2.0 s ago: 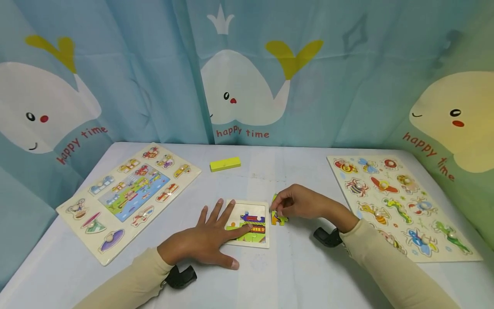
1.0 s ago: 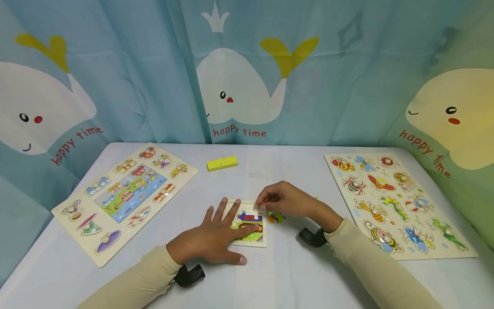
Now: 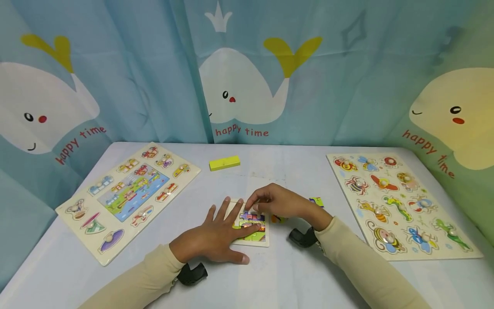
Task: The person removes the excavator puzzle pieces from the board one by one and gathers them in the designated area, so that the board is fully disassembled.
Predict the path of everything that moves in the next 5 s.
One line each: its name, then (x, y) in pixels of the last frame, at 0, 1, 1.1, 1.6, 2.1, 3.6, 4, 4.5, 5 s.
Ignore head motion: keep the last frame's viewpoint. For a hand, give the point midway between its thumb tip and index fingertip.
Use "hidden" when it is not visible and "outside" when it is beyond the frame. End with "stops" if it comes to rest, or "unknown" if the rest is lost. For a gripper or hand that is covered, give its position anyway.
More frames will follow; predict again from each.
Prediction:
purple excavator center puzzle piece: (246, 218) (248, 218) (248, 218) (249, 213) (249, 213) (285, 210) (295, 214) (296, 218) (296, 218)
right hand: (260, 209) (256, 212) (257, 214) (257, 205) (258, 203) (295, 202) (304, 206) (305, 211) (305, 210)

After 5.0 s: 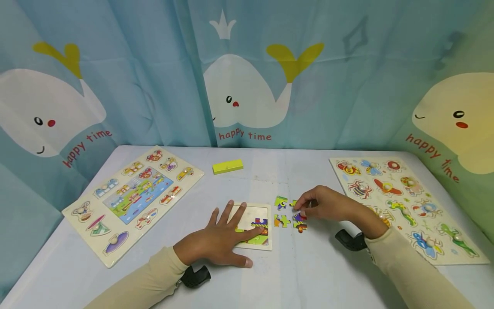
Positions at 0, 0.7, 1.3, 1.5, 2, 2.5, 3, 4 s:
right hand: (308, 214) (301, 207) (282, 205) (276, 209) (269, 215) (267, 215) (265, 218) (267, 213)

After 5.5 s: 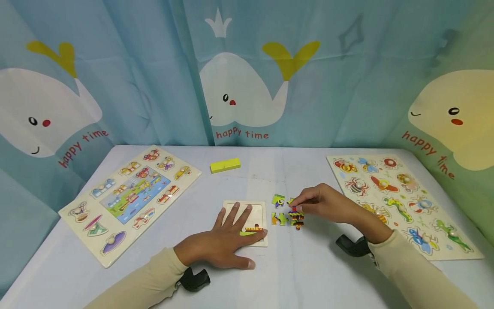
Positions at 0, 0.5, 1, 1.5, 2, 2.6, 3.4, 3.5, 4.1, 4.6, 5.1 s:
purple striped excavator edge puzzle piece: (296, 215) (309, 217) (313, 222) stops
right hand: (305, 209) (317, 212) (323, 219) (322, 214) (310, 208) (286, 216) (248, 221) (246, 223) (242, 218) (242, 225) (240, 229)

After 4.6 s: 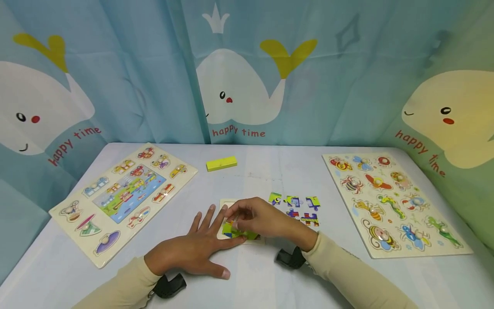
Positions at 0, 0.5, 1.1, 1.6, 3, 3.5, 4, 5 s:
green and blue corner puzzle piece: (229, 229) (229, 229) (240, 217) (248, 218) (276, 237) stops
right hand: (239, 223) (238, 228) (247, 210) (256, 210) (285, 230) (285, 227) (274, 216) (252, 220)

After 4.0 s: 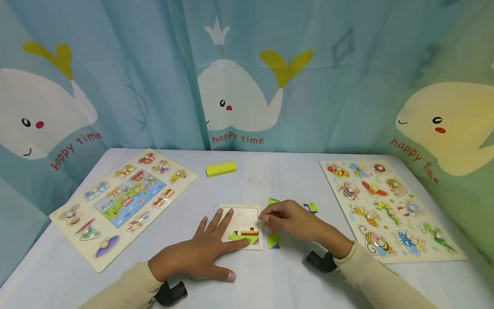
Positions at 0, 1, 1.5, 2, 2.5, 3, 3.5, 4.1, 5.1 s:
green edge puzzle piece: (237, 237) (237, 237) (238, 237) (238, 236) (238, 237) (238, 236) (246, 228) (271, 224) (292, 237)
right hand: (272, 221) (251, 224) (251, 226) (250, 229) (250, 233) (249, 232) (255, 222) (280, 220) (299, 231)

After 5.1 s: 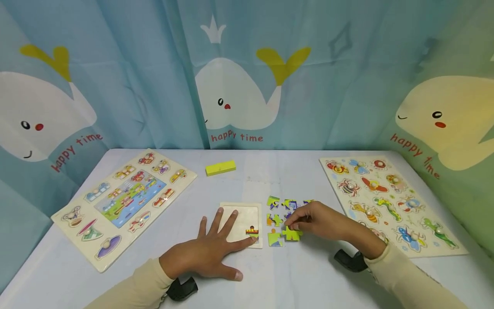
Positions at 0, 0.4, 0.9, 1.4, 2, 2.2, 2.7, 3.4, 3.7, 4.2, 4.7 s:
green corner puzzle piece with orange track: (252, 233) (252, 233) (252, 233) (252, 233) (252, 233) (252, 233) (252, 234) (252, 233) (251, 233) (250, 235) (262, 225)
right hand: (299, 228) (302, 234) (300, 232) (287, 228) (268, 226) (264, 227) (262, 226) (261, 224) (258, 227) (259, 234) (270, 221)

